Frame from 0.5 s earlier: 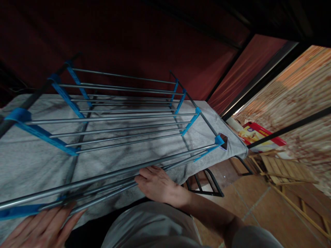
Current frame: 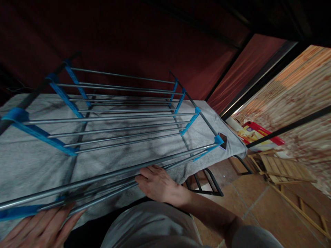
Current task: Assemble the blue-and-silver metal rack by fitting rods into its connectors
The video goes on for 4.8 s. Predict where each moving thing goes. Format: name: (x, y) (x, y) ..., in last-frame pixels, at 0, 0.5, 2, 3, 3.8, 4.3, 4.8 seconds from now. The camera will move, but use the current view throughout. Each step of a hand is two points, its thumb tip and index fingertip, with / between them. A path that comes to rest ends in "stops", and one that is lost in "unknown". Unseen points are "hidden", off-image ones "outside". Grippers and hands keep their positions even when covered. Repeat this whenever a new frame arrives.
blue-and-silver metal rack: (122, 127) (122, 127) (107, 131) (104, 133) (108, 133) (117, 132) (111, 129)
silver metal rod: (129, 187) (121, 188) (144, 179) hidden (143, 178) (136, 180) (136, 164)
silver metal rod: (119, 173) (119, 173) (119, 173) (119, 173) (132, 186) (157, 175) (138, 176)
right hand: (140, 185)/(142, 186) (135, 188)/(127, 184) (85, 205)/(80, 204) unknown

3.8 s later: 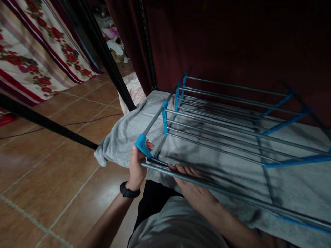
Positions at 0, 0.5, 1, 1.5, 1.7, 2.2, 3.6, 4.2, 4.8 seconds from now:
blue-and-silver metal rack: (222, 134) (231, 137) (233, 134) (235, 130) (227, 135) (228, 134) (219, 130) (219, 130) (223, 122)
silver metal rod: (212, 183) (209, 182) (209, 166) hidden hidden hidden hidden hidden hidden
silver metal rod: (228, 192) (240, 196) (214, 180) (227, 188) (231, 192) (228, 190) (202, 180) stops
silver metal rod: hidden hidden hidden hidden hidden hidden (211, 149) (213, 151) (208, 158)
right hand: (182, 180)/(170, 168) (174, 190)/(162, 182) (180, 177)/(175, 167) (185, 181)/(184, 174) (186, 179)/(180, 172) (182, 179)/(179, 174) (205, 152)/(201, 144) (204, 153)/(198, 150) (203, 162)/(198, 158)

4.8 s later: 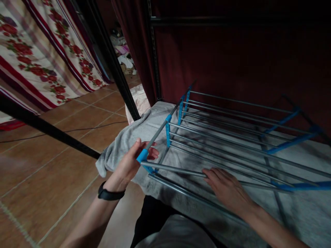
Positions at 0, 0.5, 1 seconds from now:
blue-and-silver metal rack: (228, 143) (236, 150) (237, 152)
silver metal rod: (212, 177) (232, 190) (232, 192)
right hand: (207, 180)/(201, 176) (211, 187)/(204, 177) (212, 190)/(206, 177)

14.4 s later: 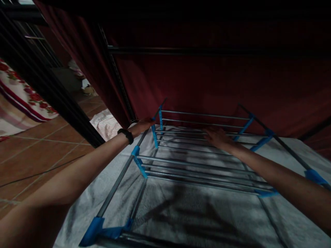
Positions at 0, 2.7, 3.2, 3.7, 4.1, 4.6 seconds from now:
blue-and-silver metal rack: (204, 165) (196, 168) (193, 168) (198, 169) (201, 169) (201, 169)
left hand: (161, 122)/(156, 125) (156, 118)/(157, 124) (155, 116)/(158, 122) (156, 117)/(157, 124) (158, 119)/(158, 124) (158, 120)/(158, 125)
right hand: (205, 136)/(202, 131) (201, 131)/(200, 129) (201, 130)/(198, 128) (194, 143)/(190, 136) (191, 140)/(190, 138) (191, 140)/(189, 138)

